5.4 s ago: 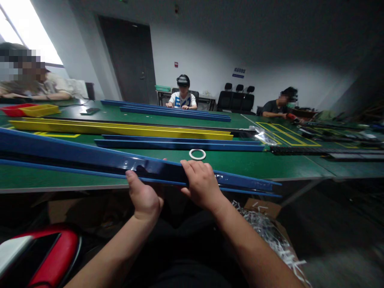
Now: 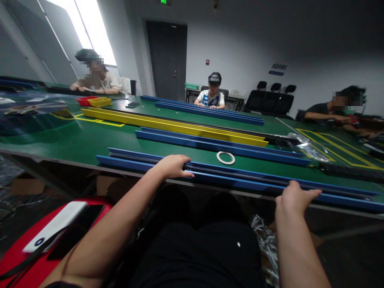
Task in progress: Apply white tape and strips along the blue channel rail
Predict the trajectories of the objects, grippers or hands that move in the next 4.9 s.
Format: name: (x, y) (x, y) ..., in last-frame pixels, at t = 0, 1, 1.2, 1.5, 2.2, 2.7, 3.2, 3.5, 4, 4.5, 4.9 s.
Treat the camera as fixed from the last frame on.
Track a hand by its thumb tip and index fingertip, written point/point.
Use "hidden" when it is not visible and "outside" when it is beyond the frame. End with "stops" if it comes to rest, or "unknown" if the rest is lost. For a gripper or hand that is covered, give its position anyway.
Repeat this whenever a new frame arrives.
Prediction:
long blue channel rail: (225, 176) (237, 177) (242, 177) (251, 180) (302, 189) (315, 191) (335, 194) (340, 195) (335, 195) stops
left hand: (194, 176)/(192, 161) (220, 179)/(212, 166) (225, 178)/(218, 166) (196, 164)/(188, 161) (242, 173)/(228, 170) (200, 164)/(191, 164) (220, 167)/(213, 168) (214, 168)/(213, 162) (209, 177)/(205, 169) stops
right hand: (291, 180)/(326, 191) (252, 167)/(253, 174) (254, 166)/(256, 174) (220, 166)/(225, 168) (268, 175)/(266, 175) (226, 168)/(229, 170) (250, 171)/(250, 172) (242, 171)/(240, 169) (234, 172)/(233, 166) stops

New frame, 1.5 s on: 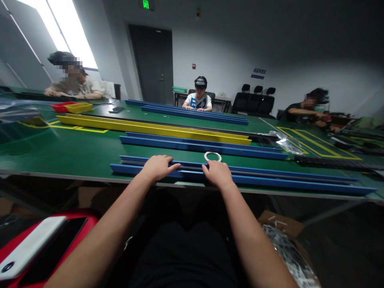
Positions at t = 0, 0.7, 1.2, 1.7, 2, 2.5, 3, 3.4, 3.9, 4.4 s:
long blue channel rail: (234, 176) (276, 180) (285, 180) (300, 181) stops
left hand: (182, 165)/(175, 163) (225, 170)/(214, 168) (186, 165)/(178, 165) (205, 166)/(199, 168) (200, 168)/(198, 162) (195, 176)/(192, 169) (195, 175)/(192, 170) (195, 175)/(192, 171) (195, 175)/(193, 170) (188, 167)/(189, 168)
right hand: (205, 165)/(211, 167) (249, 170)/(248, 170) (211, 167)/(215, 168) (233, 168)/(234, 169) (226, 168)/(225, 167) (218, 170)/(218, 164) stops

